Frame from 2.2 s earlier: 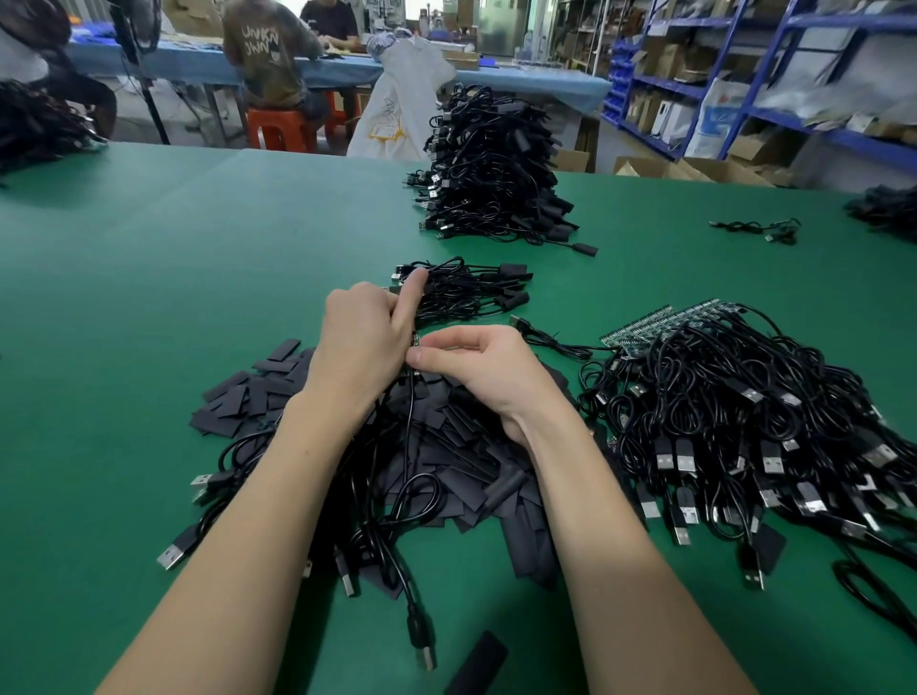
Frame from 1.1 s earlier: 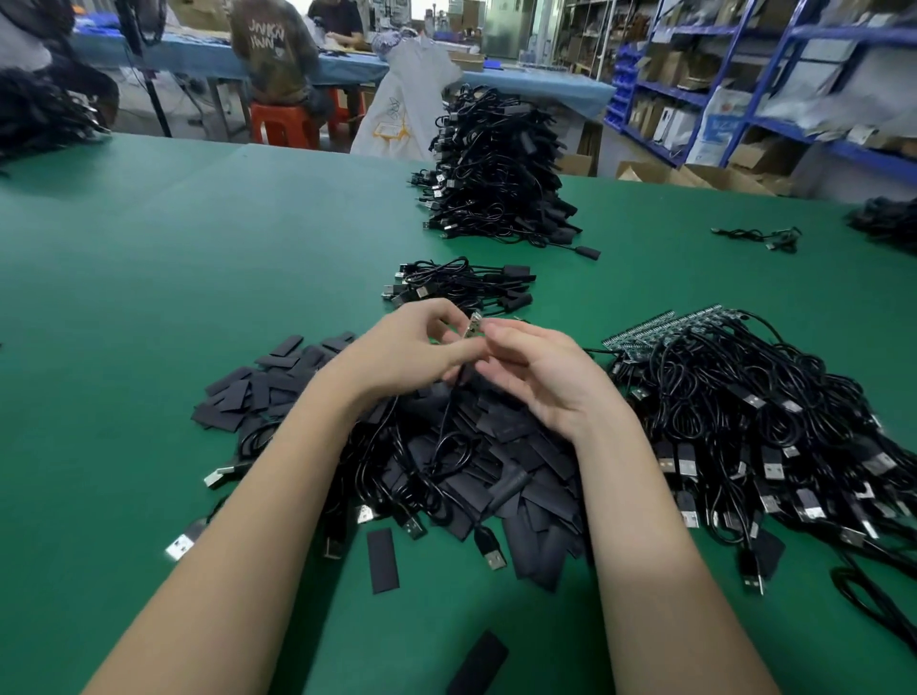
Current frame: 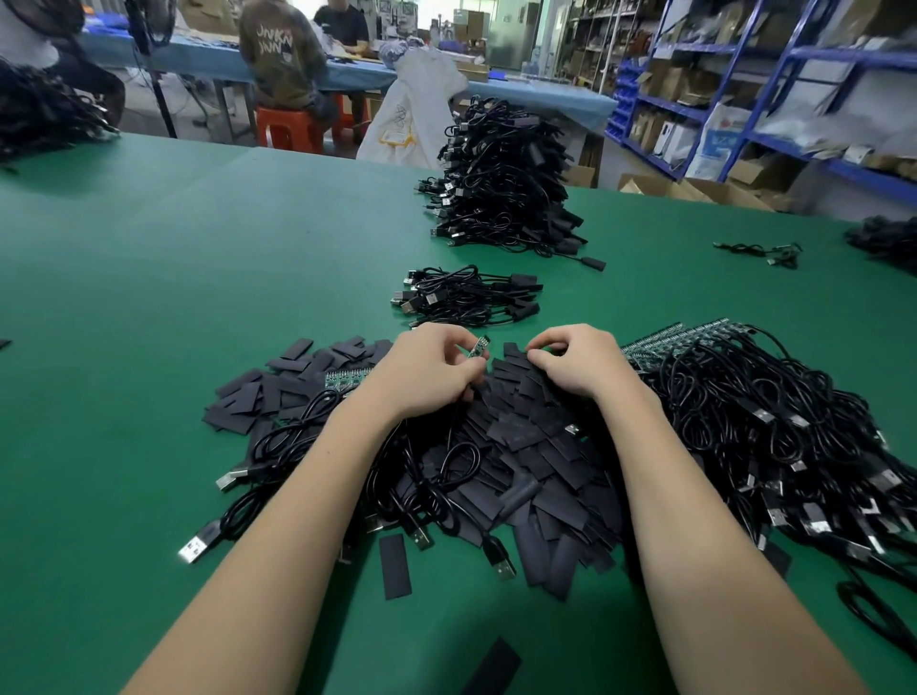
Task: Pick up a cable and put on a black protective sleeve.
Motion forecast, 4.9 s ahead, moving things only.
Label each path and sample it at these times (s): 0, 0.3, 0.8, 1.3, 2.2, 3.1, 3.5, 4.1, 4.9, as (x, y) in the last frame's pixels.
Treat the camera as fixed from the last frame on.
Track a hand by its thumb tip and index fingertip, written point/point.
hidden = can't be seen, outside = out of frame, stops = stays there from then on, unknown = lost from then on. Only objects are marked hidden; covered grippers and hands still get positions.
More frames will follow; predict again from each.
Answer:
flat black protective sleeve: hidden (539, 363) (532, 334) (522, 349) (545, 335) (560, 321) (555, 328) (558, 330) (536, 349)
left hand: (486, 352)/(487, 368) (488, 351)/(489, 365) (500, 349)/(501, 344) (510, 343)/(511, 335) (512, 345)/(498, 338) (519, 360)/(516, 352) (516, 369)/(515, 358) (515, 366)/(515, 354) (512, 368)/(507, 358)
right hand: (529, 347)/(521, 348) (529, 356)/(534, 359) (545, 325)/(539, 343) (520, 343)/(513, 335) (536, 337)/(533, 327) (555, 323)/(557, 307) (550, 333)/(551, 314) (552, 337)/(553, 316) (535, 348)/(539, 328)

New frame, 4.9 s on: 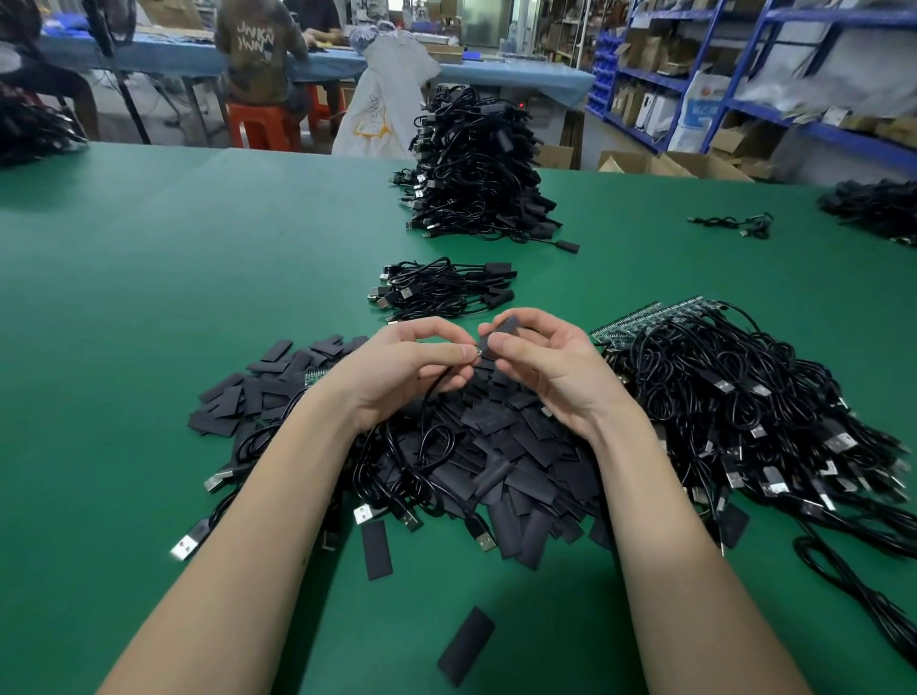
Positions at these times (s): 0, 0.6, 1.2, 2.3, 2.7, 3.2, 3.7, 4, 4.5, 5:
black USB cable with small circuit board: (434, 443) (436, 437) (436, 435) (449, 419) (445, 422) (443, 414) (482, 368) (477, 340) (449, 305) (430, 303)
flat black protective sleeve: (499, 337) (488, 307) (476, 309) (494, 298) (497, 301) (499, 295) (584, 256) (580, 277) (545, 276) (508, 295)
left hand: (477, 357)/(473, 347) (472, 357)/(458, 346) (467, 365)/(463, 355) (459, 379)/(455, 386) (471, 359)/(468, 353) (472, 345)/(470, 345) (441, 358)/(401, 425) (425, 342)/(411, 395) (440, 358)/(424, 400) (449, 366)/(428, 400)
right hand: (497, 336)/(500, 316) (487, 324)/(487, 316) (481, 331)/(487, 323) (492, 323)/(496, 294) (485, 323)/(484, 292) (475, 339)/(478, 308) (495, 316)/(495, 311) (501, 301)/(501, 301) (461, 286)/(479, 298) (447, 295)/(446, 299)

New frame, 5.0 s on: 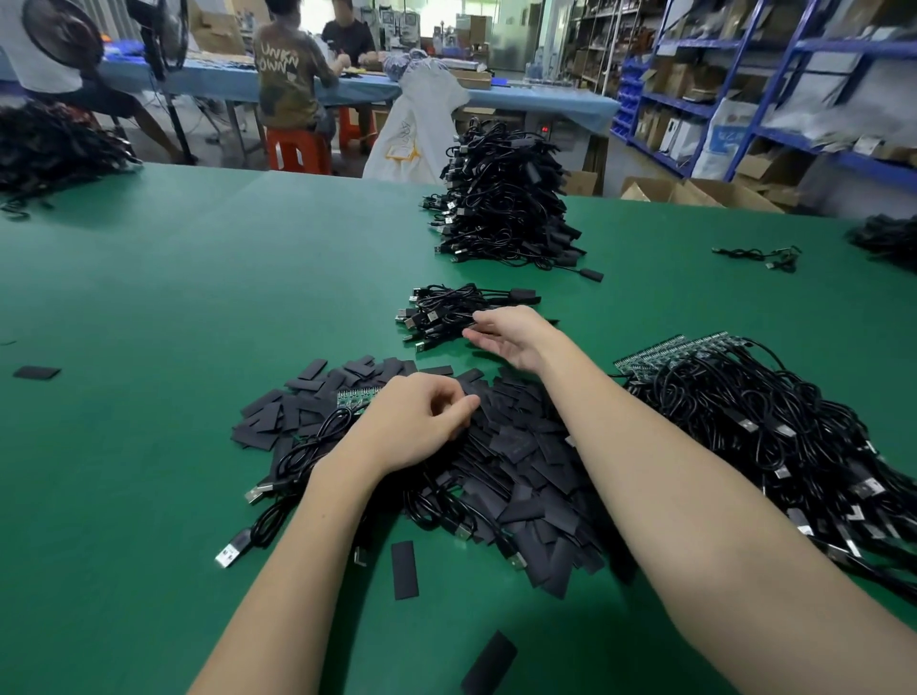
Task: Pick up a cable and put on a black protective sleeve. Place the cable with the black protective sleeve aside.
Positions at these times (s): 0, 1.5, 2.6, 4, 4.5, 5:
black USB cable with small circuit board: hidden (418, 511) (449, 553) (466, 527) (464, 528) (470, 522)
bunch of black cables on a circuit board strip: (330, 459) (338, 485) (357, 493) (375, 498) stops
left hand: (478, 393)/(457, 425) (391, 329)/(390, 339) (474, 333)/(435, 401) (491, 396)/(491, 381) (489, 393)/(488, 378) (500, 400)/(494, 384)
right hand: (475, 321)/(474, 324) (422, 381)/(429, 364) (460, 407)/(469, 404) (515, 421)/(508, 404) (510, 460)/(507, 446) (526, 387)/(529, 391)

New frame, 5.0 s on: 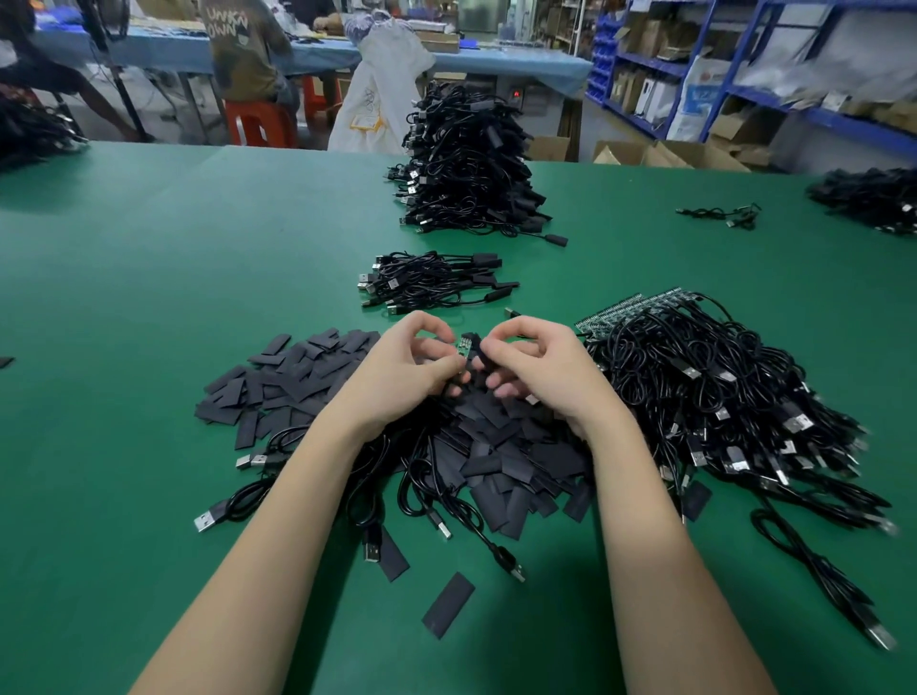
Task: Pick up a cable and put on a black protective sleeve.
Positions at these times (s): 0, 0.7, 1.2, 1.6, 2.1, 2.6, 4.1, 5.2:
black USB cable with small circuit board: (434, 476) (434, 475) (434, 478) (431, 479) (432, 473) (429, 472) (432, 462) (439, 446)
flat black protective sleeve: (483, 355) (488, 347) (505, 325) (499, 329) (498, 328) (495, 330) (490, 331) (486, 301)
left hand: (459, 361)/(452, 345) (468, 360)/(457, 346) (473, 365)/(477, 357) (473, 367)/(471, 348) (472, 365)/(467, 350) (479, 360)/(467, 350) (474, 357)/(463, 348) (477, 319)/(474, 335)
right hand: (484, 346)/(487, 351) (480, 344)/(485, 330) (506, 322)/(501, 316) (497, 327)/(495, 325) (496, 326)/(496, 321) (491, 331)/(490, 329) (486, 328)/(484, 322) (520, 295)/(510, 293)

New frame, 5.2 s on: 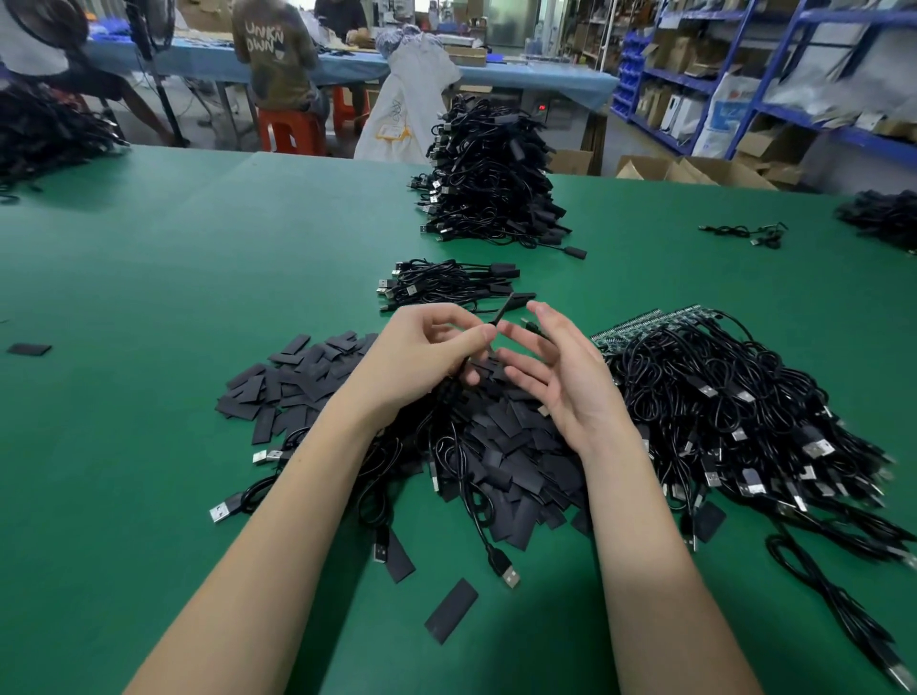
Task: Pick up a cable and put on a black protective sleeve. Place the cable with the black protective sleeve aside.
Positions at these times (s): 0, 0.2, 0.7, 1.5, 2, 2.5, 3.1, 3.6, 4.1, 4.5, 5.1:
black USB cable with small circuit board: (450, 451) (455, 389) (436, 387) (415, 318) (457, 292) (470, 298) (459, 296) hidden hidden hidden hidden
flat black protective sleeve: (503, 310) (504, 292) (460, 301) (502, 290) (507, 272) (501, 288) stops
black USB cable with small circuit board: hidden hidden (523, 454) (538, 451) (539, 440) (536, 443) (516, 445) (494, 449) (476, 450) (455, 412) (433, 424)
bunch of black cables on a circuit board strip: (355, 461) (355, 461) (355, 461) (355, 461) (355, 461) (355, 461) (366, 457) (365, 458) (369, 464) (336, 458) (330, 467)
left hand: (493, 327)/(489, 342) (496, 311)/(491, 326) (457, 320)/(454, 333) (491, 297)/(476, 306) (467, 287)/(465, 252) (470, 295)/(457, 286) (435, 336)/(419, 358) (448, 310)/(430, 365) (448, 302)/(421, 372) (423, 307)/(394, 382) (485, 350)/(478, 345)
right hand: (537, 305)/(527, 303) (484, 341)/(472, 337) (467, 399)/(476, 385) (475, 385)/(478, 381) (481, 376)/(479, 376) (478, 372)/(476, 377) (458, 376)/(458, 376) (434, 381)/(446, 373) (438, 376)/(447, 371) (523, 345)/(524, 341) (532, 339)/(522, 348)

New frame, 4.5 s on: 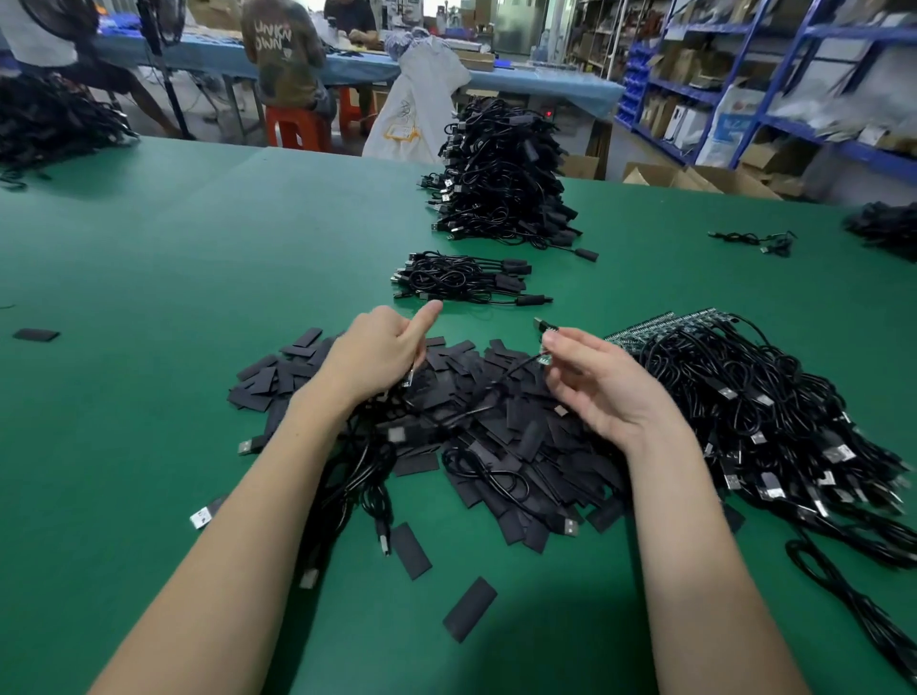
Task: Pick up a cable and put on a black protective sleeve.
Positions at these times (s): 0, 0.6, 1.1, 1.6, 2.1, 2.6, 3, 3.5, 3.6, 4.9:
black USB cable with small circuit board: (470, 408) (446, 420) (432, 427) stops
flat black protective sleeve: hidden hidden hidden hidden hidden hidden hidden hidden (516, 378) (512, 346)
left hand: (440, 301)/(408, 377) (501, 347)/(494, 341) (496, 352)/(479, 343) (497, 354)/(482, 344) (498, 356)/(483, 347) (497, 358)/(482, 347) (500, 362)/(485, 352) (504, 366)/(490, 354) (504, 366)/(490, 355) (507, 356)/(495, 349)
right hand: (541, 342)/(541, 339) (548, 337)/(537, 346) (529, 398)/(525, 385) (530, 402)/(519, 380) (537, 399)/(524, 385) (514, 401)/(506, 388) (529, 379)/(540, 376) (507, 382)/(522, 380) (508, 388)/(518, 378) (510, 356)/(517, 341)

